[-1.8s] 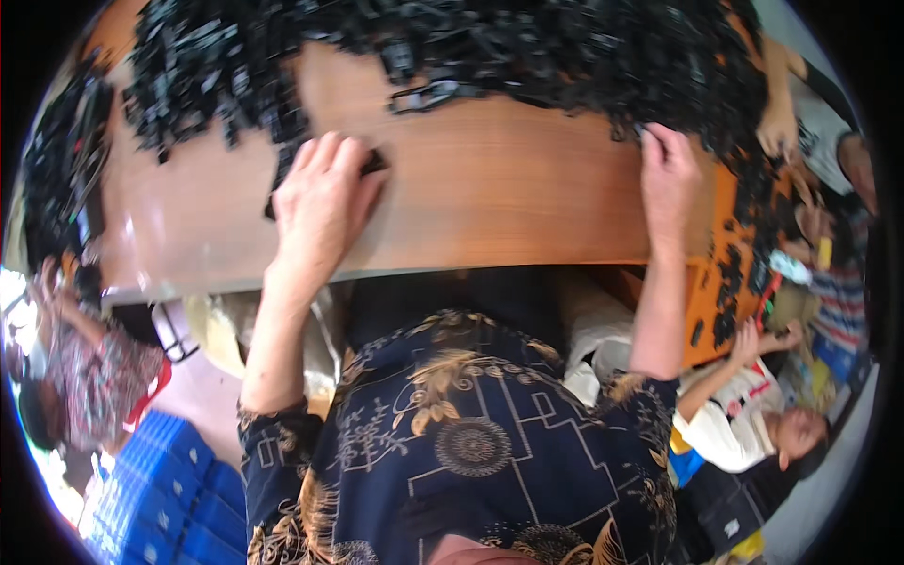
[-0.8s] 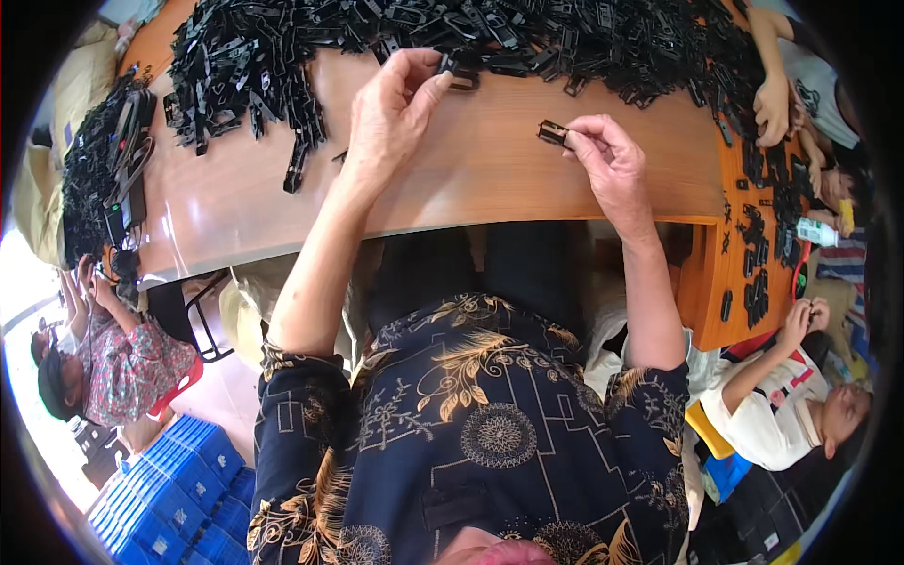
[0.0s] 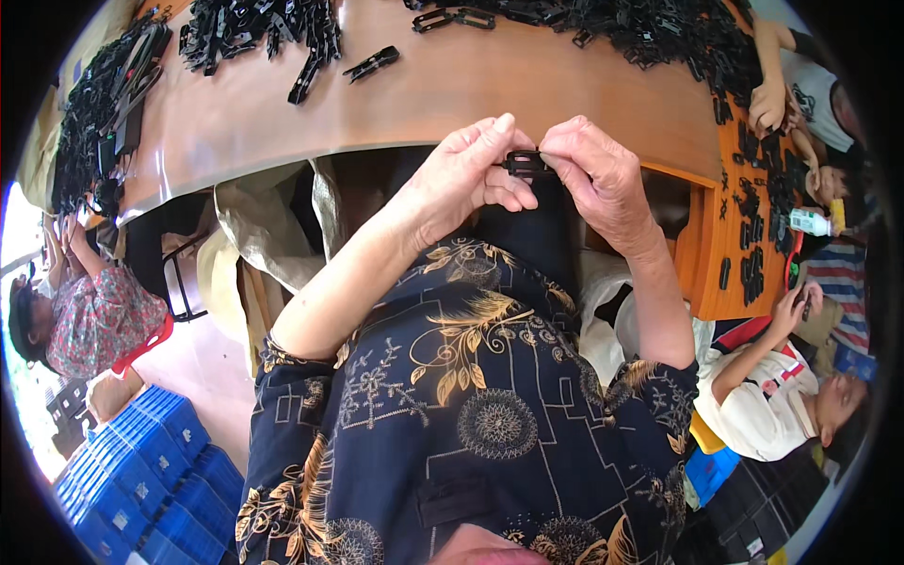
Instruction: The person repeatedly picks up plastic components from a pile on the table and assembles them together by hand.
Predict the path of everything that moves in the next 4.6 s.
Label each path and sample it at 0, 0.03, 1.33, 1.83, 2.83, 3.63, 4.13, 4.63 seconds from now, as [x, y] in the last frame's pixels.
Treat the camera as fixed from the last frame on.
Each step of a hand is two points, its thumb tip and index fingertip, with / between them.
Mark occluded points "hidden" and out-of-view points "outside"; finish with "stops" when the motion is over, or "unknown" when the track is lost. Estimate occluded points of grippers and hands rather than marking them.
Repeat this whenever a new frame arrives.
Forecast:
long black plastic lever: [371, 64] [371, 64] [446, 134] [462, 173] [478, 220] hidden hidden hidden
black plastic rectangular frame: [523, 164] [523, 167] [475, 169] [475, 187] [482, 224] hidden hidden hidden
small black plastic clip insert: [533, 162] [533, 164] [481, 161] [481, 178] [485, 213] hidden hidden hidden
black plastic rectangular frame: [432, 20] [432, 20] [432, 20] [432, 20] [432, 20] [432, 20] [428, 18] [478, 61]
small black plastic clip insert: hidden hidden hidden hidden hidden hidden [575, 71] [531, 74]
left hand: [510, 126]/[531, 152] [512, 130]/[530, 154] [451, 148]/[444, 82] [464, 190]/[462, 136] [474, 192]/[472, 185] [319, 83]/[306, 74] [425, 42]/[413, 13] [471, 92]/[463, 69]
right hand: [550, 158]/[549, 150] [549, 162]/[548, 154] [497, 157]/[480, 139] [492, 178]/[480, 160] [487, 206]/[487, 203] [578, 42]/[585, 37] [592, 85]/[586, 66] [546, 88]/[547, 76]

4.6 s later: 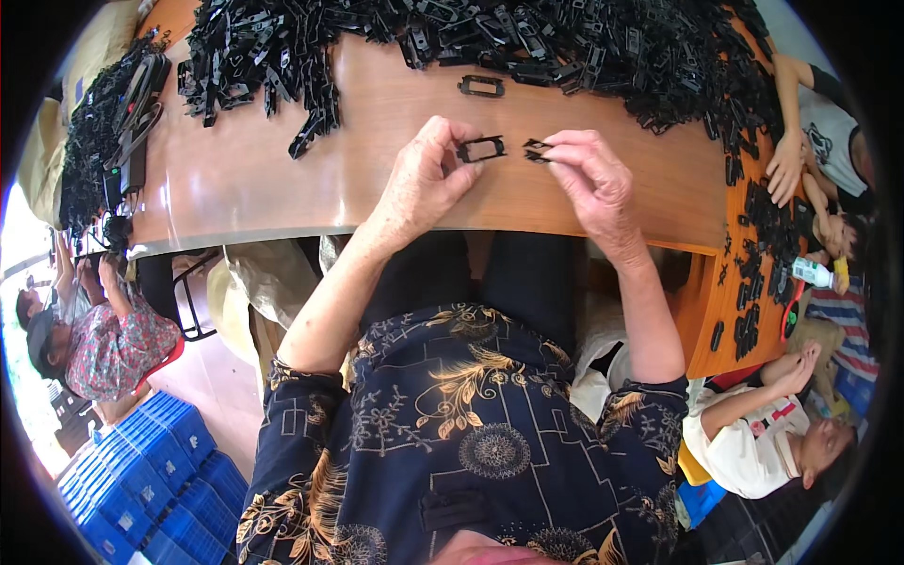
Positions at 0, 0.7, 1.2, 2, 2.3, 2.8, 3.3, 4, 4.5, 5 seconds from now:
black plastic rectangular frame: [482, 148] [471, 172] [479, 177] [437, 225] [452, 228] [471, 234] [433, 241] hidden hidden hidden
small black plastic clip insert: [538, 151] [493, 176] [498, 176] [456, 213] [466, 217] [479, 233] [428, 246] hidden hidden hidden
long black plastic lever: [305, 138] [305, 138] [307, 142] [424, 209] [447, 219] [459, 232] [416, 243] hidden hidden hidden
left hand: [476, 167]/[468, 140] [495, 186]/[490, 167] [315, 148]/[304, 131] [421, 185]/[440, 191] [445, 197]/[460, 208] [482, 237]/[479, 229] [425, 240]/[426, 245] [270, 293]/[263, 297] [291, 249]/[286, 254] [454, 114]/[451, 83]
right hand: [552, 166]/[554, 156] [506, 190]/[496, 174] [506, 182]/[498, 164] [472, 217]/[464, 202] [484, 226]/[477, 214] [493, 239]/[487, 226] [511, 227]/[515, 216] [648, 126]/[649, 113] [649, 134]/[649, 119] [642, 158]/[641, 150]

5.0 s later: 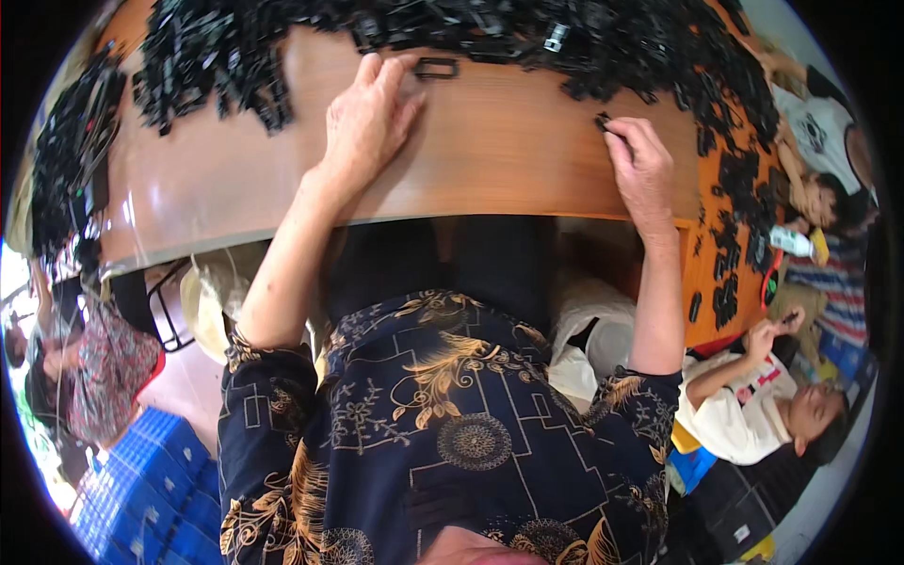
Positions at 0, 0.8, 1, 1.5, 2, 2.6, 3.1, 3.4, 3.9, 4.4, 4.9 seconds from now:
black plastic rectangular frame: [436, 68] [461, 162] [450, 168] [452, 182] [431, 146] [448, 176] [460, 188] [473, 168] hidden hidden hidden
small black plastic clip insert: [605, 123] [472, 159] [458, 168] [462, 181] [432, 149] [453, 179] [470, 189] [484, 167] hidden hidden hidden
long black plastic lever: hidden hidden hidden [272, 70] [372, 112] [433, 165] [450, 185] [464, 165] hidden hidden hidden
left hand: [414, 100]/[410, 68] [468, 179]/[469, 146] [461, 182]/[461, 147] [329, 91]/[301, 88] [373, 123]/[361, 76] [429, 187]/[426, 143] [475, 188]/[456, 142] [487, 161]/[475, 132] [430, 70]/[426, 74] [400, 74]/[409, 55] [398, 104]/[385, 98]
right hand: [615, 136]/[614, 128] [498, 173]/[484, 160] [488, 177]/[468, 164] [478, 187]/[459, 169] [445, 145]/[432, 133] [458, 175]/[449, 165] [488, 188]/[485, 171] [498, 165]/[499, 149] [540, 107]/[545, 80] [571, 82]/[564, 77] [562, 73]/[557, 68]

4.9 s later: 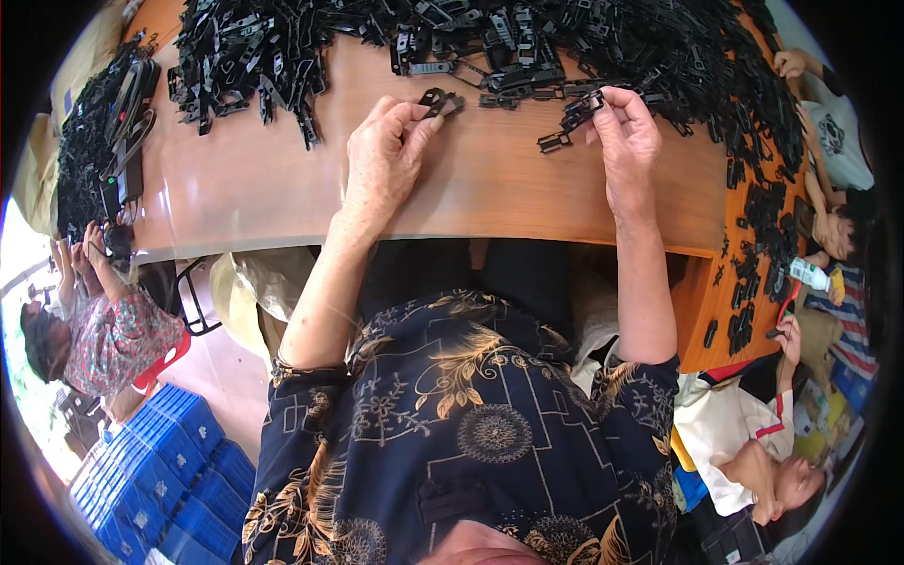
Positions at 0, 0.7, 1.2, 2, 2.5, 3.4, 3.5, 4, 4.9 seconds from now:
black plastic rectangular frame: [431, 103] [485, 172] [490, 173] [460, 160] [460, 160] [460, 160] [460, 160] [500, 174] [506, 176]
small black plastic clip insert: [583, 107] [519, 154] [523, 171] [550, 172] [551, 180] [505, 223] [507, 217] [524, 169] [512, 177]
small black plastic clip insert: hidden hidden hidden [552, 165] [548, 173] [576, 152] stops
left hand: [435, 123]/[422, 116] [519, 182]/[501, 156] [522, 187]/[509, 165] [541, 185]/[527, 173] [534, 200]/[525, 182] [482, 204]/[475, 200] [468, 197]/[462, 188] [485, 215]/[487, 186] [336, 180]/[339, 160]
right hand: [593, 100]/[588, 94] [531, 148]/[526, 141] [539, 176]/[539, 160] [566, 171]/[575, 169] [571, 170]/[575, 175] [524, 232]/[525, 221] [522, 231]/[522, 221] [531, 186]/[538, 185] [515, 186]/[516, 168]

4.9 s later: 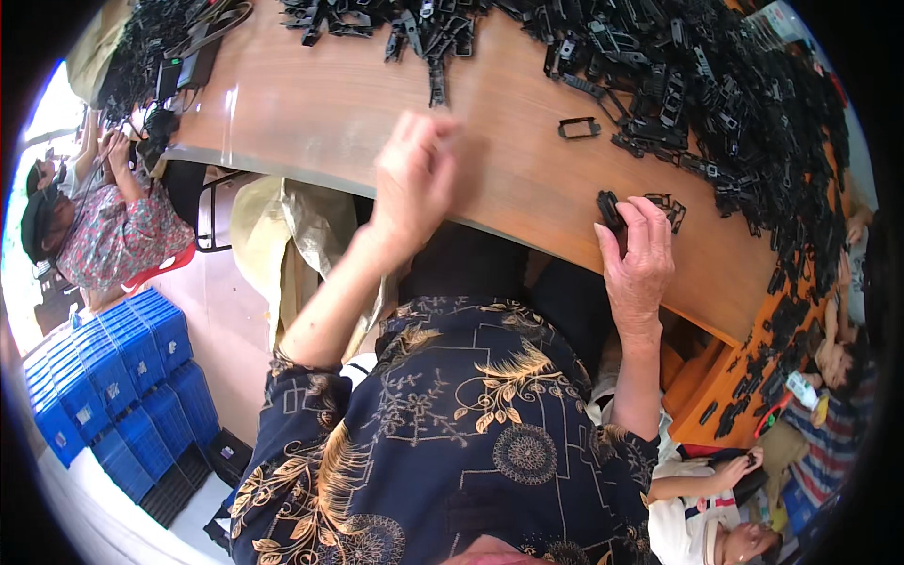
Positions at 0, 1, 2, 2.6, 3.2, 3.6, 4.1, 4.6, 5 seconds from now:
black plastic rectangular frame: [609, 210] [565, 249] [480, 265] hidden hidden hidden hidden hidden hidden
black plastic rectangular frame: [579, 127] [579, 127] [579, 127] [579, 127] [578, 126] [574, 164] [584, 186] [581, 199] [599, 192]
small black plastic clip insert: [612, 213] [569, 248] [494, 264] hidden hidden hidden hidden hidden hidden
small black plastic clip insert: [658, 203] [658, 203] [658, 203] [653, 192] [648, 182] [586, 176] [585, 188] [583, 202] [597, 195]
long black plastic lever: [438, 82] [538, 235] [462, 266] hidden hidden hidden hidden hidden hidden
left hand: [444, 147]/[456, 129] [554, 207]/[566, 220] [485, 274]/[489, 268] [364, 212]/[355, 200] [570, 125]/[561, 110] [572, 177]/[572, 159] [580, 203]/[585, 178] [576, 208]/[578, 188] [578, 152]/[567, 149]
right hand: [610, 223]/[620, 207] [582, 250]/[580, 239] [495, 273]/[497, 259] [634, 207]/[634, 196] [658, 194]/[659, 191] [583, 194]/[589, 186] [594, 209]/[593, 199] [588, 225]/[603, 201] [598, 210]/[608, 188]

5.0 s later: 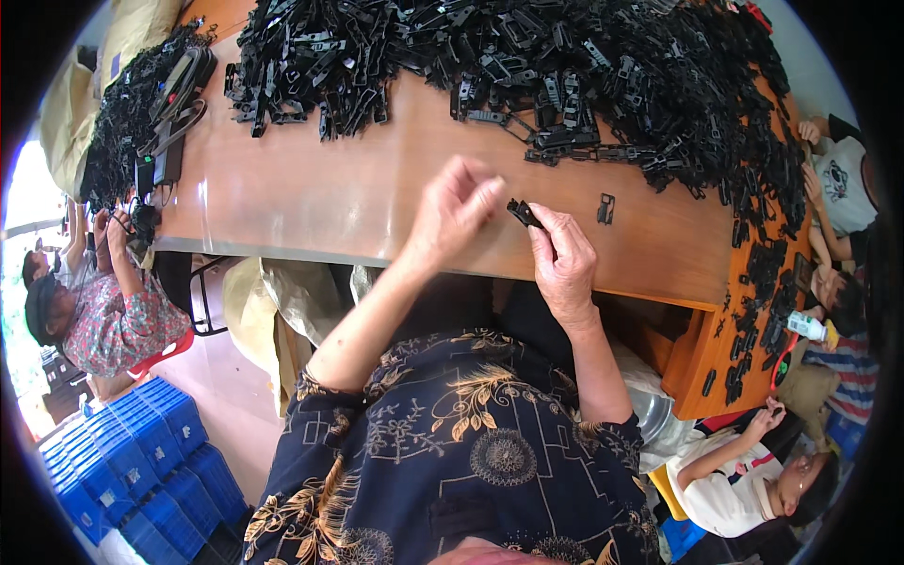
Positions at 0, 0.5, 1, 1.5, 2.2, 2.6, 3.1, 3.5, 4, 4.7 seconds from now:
black plastic rectangular frame: [524, 213] [527, 217] [527, 219] [491, 220] [504, 244] [506, 260] [516, 262] hidden hidden hidden
small black plastic clip insert: [527, 216] [530, 220] [530, 222] [496, 224] [509, 246] [512, 261] [520, 262] hidden hidden hidden
long black plastic lever: hidden hidden [368, 108] [463, 191] [492, 236] [495, 257] [508, 259] hidden hidden hidden
interlocked black plastic clip inserts: hidden [561, 193] [561, 193] [561, 193] [561, 193] [561, 193] [561, 193] [556, 192] [546, 193] [531, 236]
left hand: [500, 183]/[492, 183] [502, 115]/[492, 81] [369, 117]/[355, 102] [462, 209]/[461, 156] [490, 254]/[489, 222] [518, 263]/[505, 232] [518, 229]/[509, 231] [553, 213]/[545, 185] [537, 202]/[532, 179] [501, 197]/[488, 185]
right hand: [533, 230]/[534, 207] [538, 232]/[537, 211] [538, 230]/[538, 211] [511, 223]/[503, 207] [519, 250]/[516, 234] [528, 266]/[527, 254] [525, 257]/[527, 249] [581, 193]/[570, 177] [559, 204]/[559, 180] [549, 244]/[539, 237]

